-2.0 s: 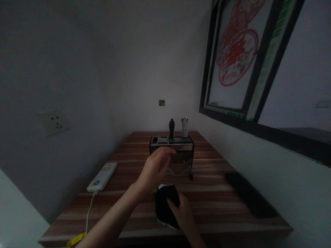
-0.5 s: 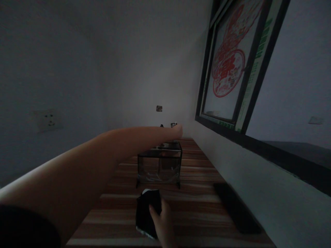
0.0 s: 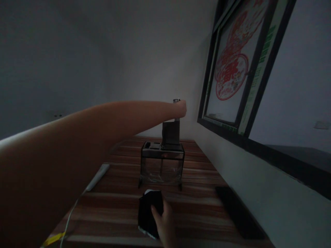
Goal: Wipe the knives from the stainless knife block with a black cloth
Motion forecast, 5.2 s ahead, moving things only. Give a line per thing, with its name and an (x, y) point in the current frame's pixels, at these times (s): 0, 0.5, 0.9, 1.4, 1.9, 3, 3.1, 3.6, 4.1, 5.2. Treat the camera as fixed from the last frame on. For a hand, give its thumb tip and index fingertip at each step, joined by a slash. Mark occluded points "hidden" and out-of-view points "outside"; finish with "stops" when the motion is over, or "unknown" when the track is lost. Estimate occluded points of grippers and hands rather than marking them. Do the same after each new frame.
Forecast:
steel cleaver with patterned handle: (173, 136) (174, 111) (164, 101) (138, 198) (147, 195) (149, 198) (149, 207) (146, 216) (147, 212) (153, 212)
black cloth: (150, 214) (147, 214) (145, 213) hidden hidden (173, 196) (174, 198) (157, 200) (142, 222) (138, 231)
right hand: (154, 206)/(158, 196) (150, 205)/(154, 198) (147, 204)/(153, 197) unknown

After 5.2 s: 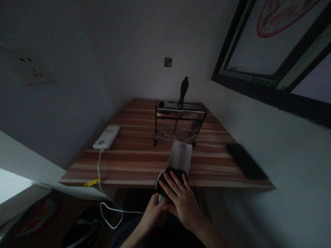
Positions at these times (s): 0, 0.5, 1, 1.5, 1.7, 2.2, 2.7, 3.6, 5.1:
black cloth: (171, 182) (172, 175) (176, 153) (178, 152) (176, 161) (170, 182) (171, 178) (179, 148) (172, 179)
right hand: (163, 207)/(160, 182) (170, 186)/(159, 174) (169, 165)/(166, 151) (171, 163)/(168, 149) (170, 173)/(165, 159) (167, 198)/(158, 183) (170, 190)/(159, 178) (175, 157)/(169, 146) (170, 191)/(160, 178)

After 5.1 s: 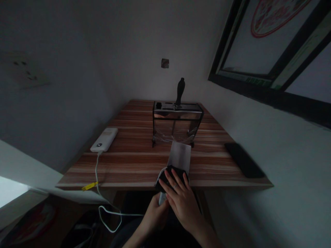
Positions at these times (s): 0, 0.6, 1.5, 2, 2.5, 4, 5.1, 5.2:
black cloth: (171, 180) (175, 162) (179, 149) (175, 167) (172, 181) (179, 147) (174, 176) (173, 180)
right hand: (170, 193)/(158, 179) (168, 176)/(165, 161) (172, 160)/(170, 147) (169, 183)/(165, 166) (169, 198)/(160, 183) (171, 159)/(169, 145) (167, 195)/(164, 176) (167, 200)/(163, 180)

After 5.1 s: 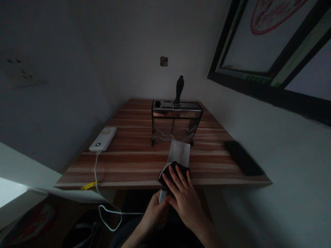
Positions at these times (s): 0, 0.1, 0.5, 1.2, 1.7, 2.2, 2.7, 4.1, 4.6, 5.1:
steel cleaver with patterned handle: (177, 163) (177, 165) (176, 165) (175, 169) (175, 170) (175, 170) (177, 164) (174, 170) stops
black cloth: (173, 175) (173, 179) (172, 179) (177, 157) (177, 157) (178, 156) (174, 177) (176, 155) (175, 162) (173, 169)
right hand: (167, 194)/(163, 175) (166, 199)/(162, 179) (166, 199)/(162, 180) (168, 173)/(167, 155) unknown

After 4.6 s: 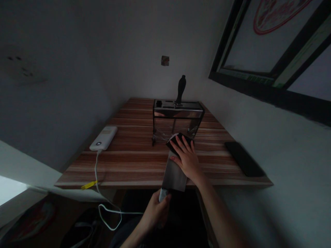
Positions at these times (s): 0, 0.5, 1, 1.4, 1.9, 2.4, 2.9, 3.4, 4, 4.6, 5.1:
black cloth: (176, 161) (174, 168) (173, 176) (173, 179) (176, 163) (180, 146) hidden hidden (172, 177) hidden hidden

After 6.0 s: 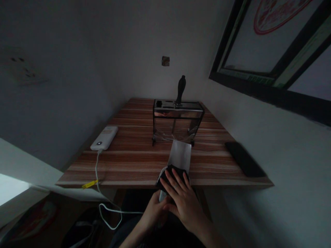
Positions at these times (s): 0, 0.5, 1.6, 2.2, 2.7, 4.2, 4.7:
black cloth: (172, 179) hidden (179, 147) (173, 176) (172, 177) (179, 151) (173, 180)

